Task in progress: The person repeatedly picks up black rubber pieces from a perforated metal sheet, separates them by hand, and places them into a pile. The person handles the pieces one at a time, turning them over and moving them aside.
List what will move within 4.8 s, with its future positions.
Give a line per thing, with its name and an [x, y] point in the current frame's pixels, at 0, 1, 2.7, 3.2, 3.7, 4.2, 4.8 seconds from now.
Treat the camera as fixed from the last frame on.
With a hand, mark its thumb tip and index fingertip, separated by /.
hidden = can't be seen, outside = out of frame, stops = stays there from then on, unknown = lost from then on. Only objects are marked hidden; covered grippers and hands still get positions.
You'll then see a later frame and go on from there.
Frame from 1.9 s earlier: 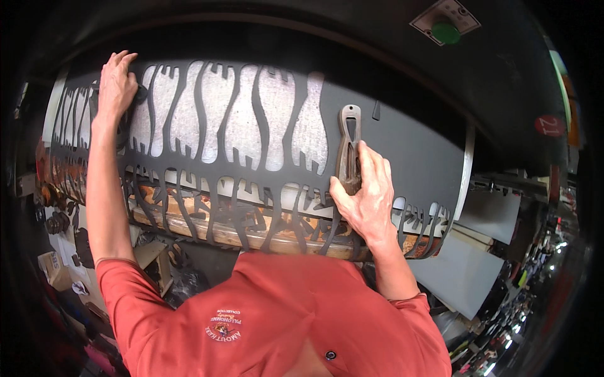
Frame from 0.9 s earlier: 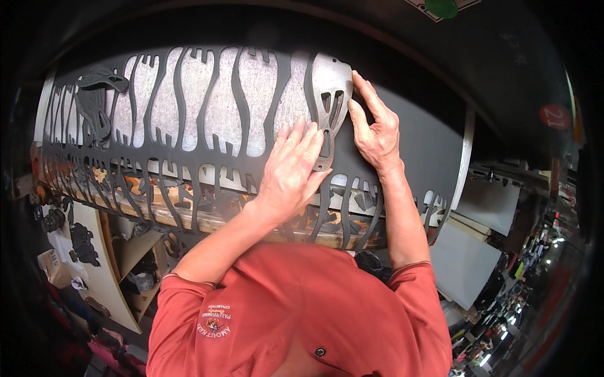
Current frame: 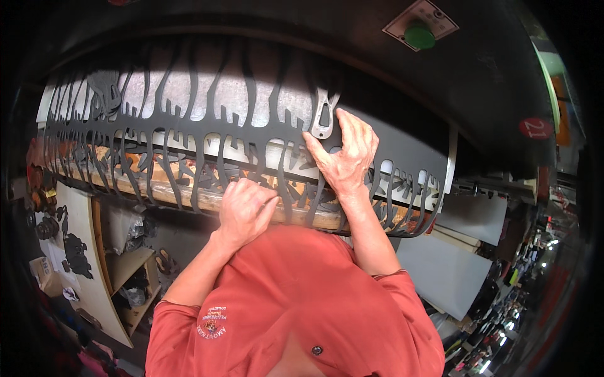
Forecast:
metal cutting die: [327, 102] hidden [325, 101] [442, 197] [394, 173] [380, 171] [373, 174]
large perforated black rubber sheet: [241, 130] [227, 149] [270, 121] stops
sliding press table with cutting board: [236, 168] [226, 176] [258, 158] stops
black rubber cutout piece: hidden hidden hidden [446, 179] [393, 151] [374, 145] [352, 144]
left hand: [275, 199]/[274, 195] [270, 181]/[267, 182] [293, 70]/[294, 52] [293, 69]/[293, 53] [375, 175]/[392, 144] [364, 147]/[368, 144] [337, 142]/[348, 142]
right hand: [309, 138]/[339, 113] [371, 163]/[372, 160] [308, 74]/[331, 54] [399, 187]/[474, 165] [352, 180]/[405, 151] [343, 178]/[400, 147] [341, 187]/[395, 158]

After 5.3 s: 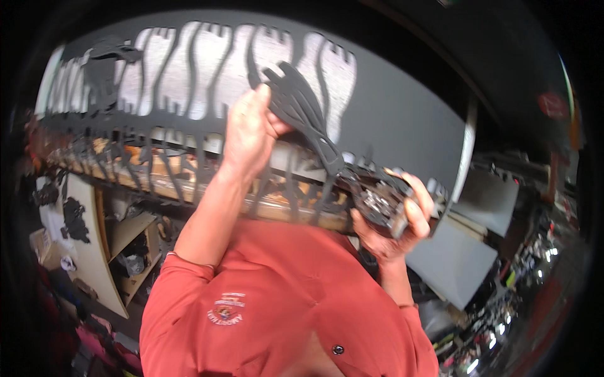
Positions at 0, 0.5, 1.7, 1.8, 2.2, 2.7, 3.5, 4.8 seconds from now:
metal cutting die: [376, 201] [375, 189] [368, 113] [369, 111] [368, 101] [368, 103] hidden hidden
large perforated black rubber sheet: [255, 132] [255, 132] [255, 132] [255, 132] [255, 132] [255, 132] [266, 120] [283, 132]
sliding press table with cutting board: [245, 170] [245, 170] [245, 170] [245, 170] [245, 170] [245, 170] [263, 177] [276, 181]
black rubber cutout piece: [302, 113] [128, 44] hidden hidden hidden hidden hidden hidden
left hand: [264, 88]/[281, 88] [104, 30]/[97, 31] [342, 156]/[356, 112] [343, 154]/[356, 112] [348, 147]/[356, 109] [332, 158]/[342, 123] [290, 184]/[288, 184] [338, 142]/[340, 130]
right hand: [348, 210]/[404, 202] [345, 202]/[409, 186] [354, 158]/[376, 114] [351, 161]/[372, 116] [356, 153]/[370, 115] [360, 156]/[385, 130] [374, 150]/[381, 145] [368, 144]/[372, 141]

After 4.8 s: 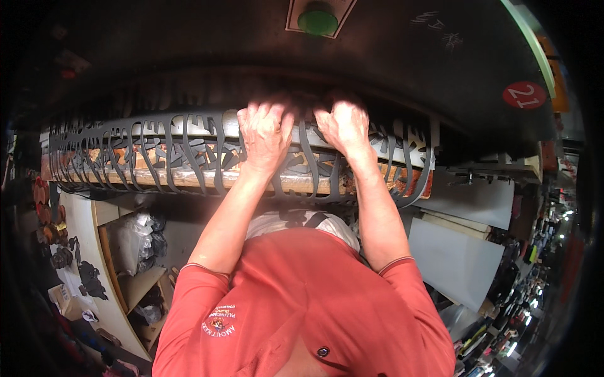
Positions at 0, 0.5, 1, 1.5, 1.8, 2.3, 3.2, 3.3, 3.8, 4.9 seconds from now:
metal cutting die: hidden [307, 84] [307, 79] [306, 81] [306, 81] hidden hidden hidden [299, 69] [352, 44]
large perforated black rubber sheet: [238, 111] [237, 107] [245, 108] [245, 108] [239, 110] [215, 126] [217, 114] [215, 108] [248, 120] [248, 120]
sliding press table with cutting board: [236, 151] [236, 145] [241, 145] [241, 145] [236, 146] [219, 158] [224, 148] [222, 143] [242, 155] [242, 155]
left hand: [291, 113]/[286, 98] [298, 105]/[285, 101] [314, 109]/[288, 72] [274, 142]/[270, 128] [274, 167]/[270, 167] [274, 157]/[269, 159] [288, 163]/[281, 150] [287, 166]/[281, 152] [263, 128]/[270, 112] [292, 80]/[287, 57]
right hand: [320, 108]/[325, 107] [317, 112]/[328, 103] [329, 112]/[334, 109] [328, 145]/[335, 146] [338, 112]/[342, 119] [320, 131]/[325, 135] [321, 151]/[323, 151] [328, 146]/[330, 146] [284, 95]/[291, 66] [364, 51]/[359, 35]

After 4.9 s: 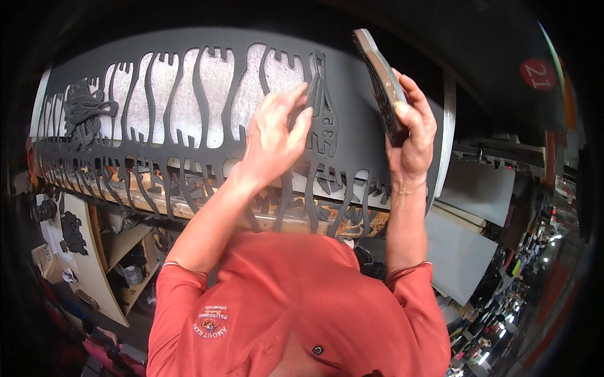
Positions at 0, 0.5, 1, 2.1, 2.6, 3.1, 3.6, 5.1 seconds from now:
metal cutting die: [382, 87] [372, 103] [375, 103] [341, 117] [373, 131] [381, 136] [371, 135] [360, 111]
black rubber cutout piece: [322, 108] [317, 106] [295, 102] [254, 96] [254, 96] [254, 96] [254, 96] [256, 90]
small black rubber scrap: hidden hidden hidden hidden hidden [350, 142] [311, 119] hidden
left hand: [303, 112]/[301, 82] [322, 82]/[309, 74] [286, 99]/[285, 89] [327, 136]/[342, 105] [364, 166]/[363, 123] [341, 152]/[352, 132] [301, 122]/[311, 118] [246, 116]/[241, 94]
right hand: [394, 103]/[393, 74] [354, 132]/[370, 103] [354, 131]/[368, 105] [318, 176]/[352, 137] [335, 177]/[338, 142] [350, 172]/[350, 142] [348, 165]/[345, 148] [264, 112]/[265, 105]

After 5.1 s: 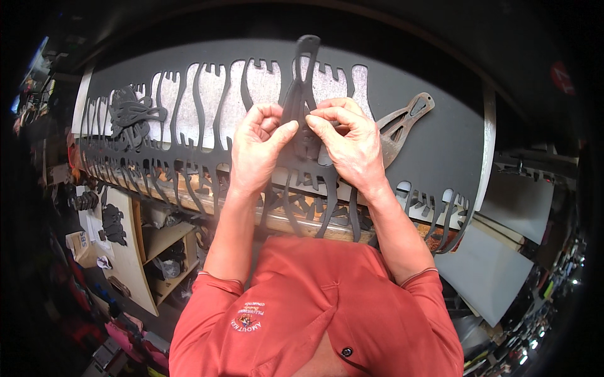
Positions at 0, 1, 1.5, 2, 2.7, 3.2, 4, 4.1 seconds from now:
metal cutting die: [398, 130] [398, 130] [398, 130] [398, 130] [377, 133] [387, 131] [415, 138] [413, 134]
black rubber cutout piece: [302, 102] [304, 107] [318, 109] [320, 110] [248, 96] [138, 109] hidden hidden
left hand: [293, 126]/[288, 104] [310, 128]/[307, 114] [331, 126]/[322, 108] [339, 129]/[331, 110] [252, 98]/[251, 91] [123, 97]/[128, 89] [324, 105]/[338, 79] [332, 111]/[347, 86]
right hand: [310, 123]/[312, 115] [320, 141]/[334, 119] [344, 138]/[352, 121] [349, 138]/[354, 124] [386, 144]/[396, 126] [362, 142]/[390, 116] [424, 154]/[393, 134] [420, 151]/[391, 132]

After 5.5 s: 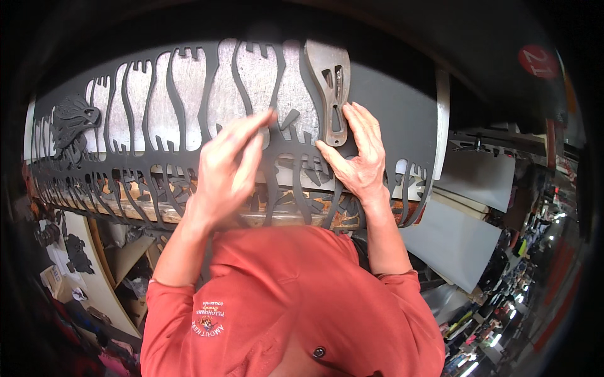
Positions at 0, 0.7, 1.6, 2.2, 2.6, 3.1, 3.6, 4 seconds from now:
metal cutting die: [330, 90] hidden hidden hidden [325, 95] [352, 129] [408, 151] [432, 142]
large perforated black rubber sheet: [241, 156] [212, 153] [232, 168] [215, 161] [233, 149] [226, 175] [243, 180] [245, 180]
sliding press table with cutting board: [236, 187] [213, 190] [237, 215] [226, 212] [233, 190] [224, 192] stops
black rubber cutout piece: hidden hidden hidden hidden hidden [333, 106] [340, 106] [351, 107]
left hand: [253, 142]/[268, 116] [257, 192]/[255, 195] [307, 197]/[304, 192] [307, 200]/[305, 197] [309, 211]/[306, 207] [300, 145]/[303, 135] [306, 90]/[304, 65] [316, 102]/[324, 79]
right hand: [320, 146]/[344, 107] [308, 103]/[320, 80] [318, 186]/[319, 182] [362, 154]/[362, 146] [310, 79]/[338, 63] [344, 116]/[367, 79] [400, 155]/[465, 123] [436, 151]/[490, 118]

